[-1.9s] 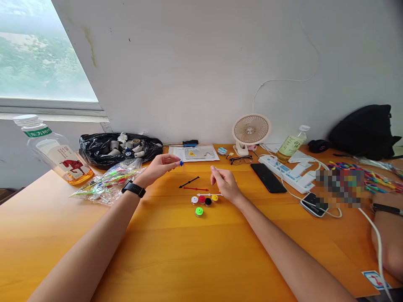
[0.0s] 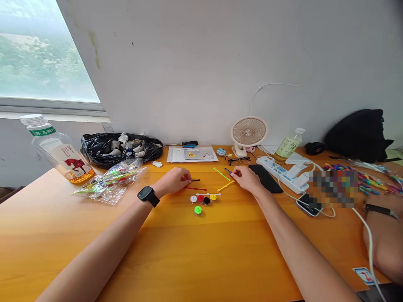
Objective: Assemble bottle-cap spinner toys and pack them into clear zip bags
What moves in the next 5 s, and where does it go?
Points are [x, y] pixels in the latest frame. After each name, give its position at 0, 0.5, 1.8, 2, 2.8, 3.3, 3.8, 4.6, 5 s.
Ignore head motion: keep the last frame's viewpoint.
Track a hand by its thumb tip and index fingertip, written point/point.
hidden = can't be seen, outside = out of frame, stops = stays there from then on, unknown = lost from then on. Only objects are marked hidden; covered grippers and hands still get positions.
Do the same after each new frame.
black plastic arrow: [192, 180] [188, 182] [186, 174] [194, 178] [199, 190] [199, 192] [196, 182] stops
black round cap: [207, 200] [207, 200] [206, 188] [201, 186] [200, 191] [198, 192] [195, 182] [193, 180] [193, 181]
left hand: [191, 182]/[190, 183] [184, 182]/[185, 182] [186, 178]/[187, 176] [191, 184]/[194, 182] [198, 193]/[202, 190] [203, 198]/[204, 188] [196, 187]/[193, 182] [193, 184]/[191, 181] [194, 183]/[192, 180]
right hand: [232, 174]/[233, 176] [233, 170]/[233, 167] [203, 194]/[206, 187] [200, 190]/[200, 185] [198, 190]/[198, 188] [200, 191]/[199, 182] [203, 182]/[202, 176] [213, 172]/[205, 172] [227, 165]/[228, 192]

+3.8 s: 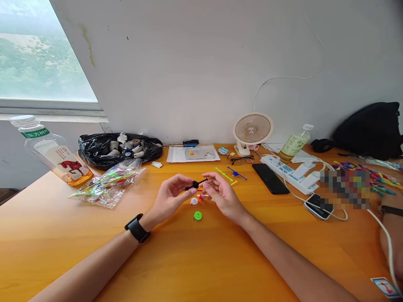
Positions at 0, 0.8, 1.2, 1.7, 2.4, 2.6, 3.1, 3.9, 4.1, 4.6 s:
black plastic arrow: [196, 185] [192, 183] [194, 183] [183, 172] [184, 173] [184, 172] [180, 169] [175, 179] stops
black round cap: [195, 185] [193, 183] [192, 183] [182, 173] [184, 174] [183, 173] [180, 171] [174, 178] [172, 180] hidden
red round cap: [201, 197] [201, 197] [201, 197] [201, 197] [201, 197] [201, 197] [200, 196] [203, 188] hidden hidden
left hand: [196, 190]/[193, 184] [193, 186]/[191, 183] [194, 185]/[191, 182] [180, 175]/[183, 172] [181, 177]/[180, 171] [179, 174]/[179, 169] [179, 172]/[179, 170] [180, 180]/[177, 176] [180, 182]/[180, 178] [193, 197]/[202, 193]
right hand: [204, 184]/[203, 177] [213, 173]/[205, 173] [229, 166]/[231, 195] [228, 165]/[225, 191] [223, 168]/[218, 185] [223, 168]/[219, 184] [201, 198]/[196, 197] [208, 189]/[198, 188] [205, 192]/[197, 191] [208, 192]/[201, 189]

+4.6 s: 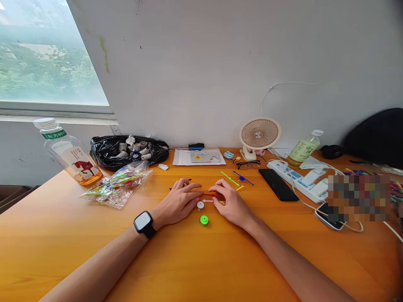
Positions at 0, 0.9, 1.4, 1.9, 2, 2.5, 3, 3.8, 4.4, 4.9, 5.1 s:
red round cap: hidden [207, 194] [206, 195] [204, 194] [203, 194] [203, 193] [201, 193] [202, 192] [205, 195] [202, 192] [200, 188]
left hand: [200, 201]/[209, 197] [203, 195]/[205, 196] [205, 198]/[209, 194] [208, 200]/[207, 194] [208, 199]/[206, 194] [206, 199]/[205, 193] [203, 198]/[202, 192] [203, 198]/[200, 196] [205, 198]/[207, 187] [202, 192]/[201, 190] [199, 188]/[199, 187]
right hand: [215, 196]/[208, 193] [208, 194]/[206, 193] [207, 192]/[209, 195] [207, 194]/[209, 195] [206, 194]/[209, 196] [209, 196]/[207, 199] [209, 197]/[205, 200] [210, 197]/[207, 200] [211, 196]/[209, 199] [216, 191]/[211, 184] [222, 184]/[223, 201]

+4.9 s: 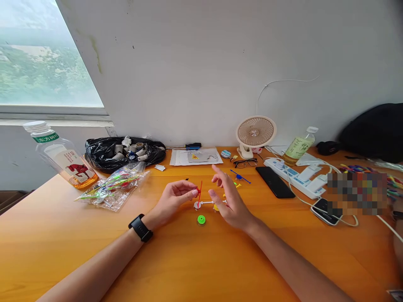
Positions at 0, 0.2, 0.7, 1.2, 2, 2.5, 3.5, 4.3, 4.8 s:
red plastic arrow: [200, 193] [198, 189] [191, 184] [192, 186] [207, 186] [209, 188] stops
red round cap: [198, 192] [195, 188] [191, 183] [192, 185] [207, 187] [211, 189] stops
yellow plastic arrow: [238, 186] [238, 186] [238, 186] [238, 186] [238, 186] [233, 187] [226, 187] [224, 190] [222, 188]
white plastic arrow: [210, 203] [210, 203] [210, 203] [210, 203] [210, 203] [210, 203] [210, 203] [217, 200] [224, 198]
green round cap: [201, 219] [201, 219] [201, 219] [201, 219] [201, 219] [201, 219] [201, 219] [202, 222] [200, 208]
left hand: [198, 192]/[197, 190] [195, 188]/[195, 187] [189, 181]/[193, 182] [191, 183]/[194, 184] [200, 193]/[202, 196] [198, 201]/[200, 202] [202, 205]/[206, 204] [205, 214]/[209, 207] [207, 214]/[209, 210]
right hand: [212, 190]/[207, 183] [218, 183]/[219, 200] [223, 177]/[220, 196] [215, 184]/[214, 188] [210, 189]/[204, 185] [211, 188]/[210, 192] [231, 189]/[231, 191] [232, 198]/[231, 201] [225, 197]/[224, 200]

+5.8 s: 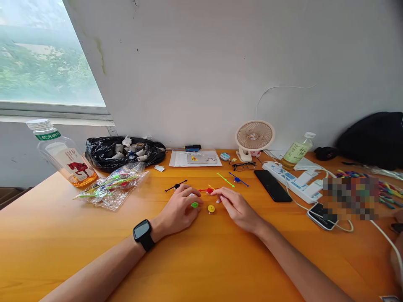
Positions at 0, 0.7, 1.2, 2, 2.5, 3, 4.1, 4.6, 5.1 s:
yellow plastic arrow: [213, 191] [208, 206] stops
white plastic arrow: [220, 201] [220, 201] [220, 201] [220, 201] [226, 198] [224, 200] [210, 193] [206, 197] [204, 201]
white round cap: hidden hidden hidden hidden hidden [187, 192] [195, 192] [200, 198] [201, 202]
green round cap: [195, 205] hidden hidden [183, 199] stops
left hand: [198, 207]/[204, 206] [202, 206]/[208, 206] [196, 208]/[204, 201] [186, 200]/[194, 196] [189, 196]/[193, 189] [189, 194]/[192, 190] [201, 199]/[200, 190] [203, 203]/[207, 196] [203, 205]/[207, 198]
right hand: [219, 196]/[212, 197] [213, 208]/[213, 214] [214, 212]/[215, 215] [228, 185]/[226, 196] [234, 190]/[235, 196] [229, 199]/[228, 201] [218, 192]/[216, 194] [211, 202]/[206, 201] [213, 204]/[205, 202]

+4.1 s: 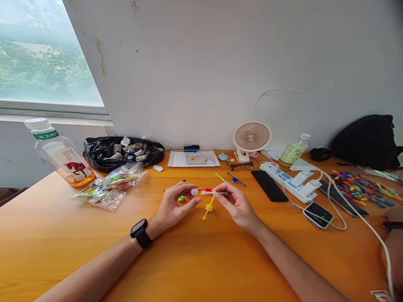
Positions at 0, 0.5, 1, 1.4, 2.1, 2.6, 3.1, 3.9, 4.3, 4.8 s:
white plastic arrow: [208, 193] [204, 197] [203, 201] [203, 201] [200, 198] [200, 192] [198, 190] [194, 187] [196, 193] [203, 210]
white round cap: [194, 192] [199, 198] [199, 202] [200, 203] [199, 195] [197, 192] [196, 189] [193, 188] [196, 194] [203, 211]
left hand: [200, 199]/[199, 190] [202, 203]/[206, 196] [202, 205]/[206, 198] [202, 205]/[206, 200] [200, 196]/[200, 193] [197, 192]/[197, 189] [197, 190]/[196, 189] [193, 187]/[191, 184] [197, 196]/[193, 197] [185, 200]/[189, 197]
right hand: [217, 192]/[215, 194] [210, 202]/[204, 201] [212, 203]/[204, 201] [214, 201]/[205, 201] [221, 194]/[225, 174] [237, 188]/[239, 218] [236, 188]/[235, 218] [210, 202]/[214, 201] [212, 206]/[207, 202] [211, 210]/[207, 200]

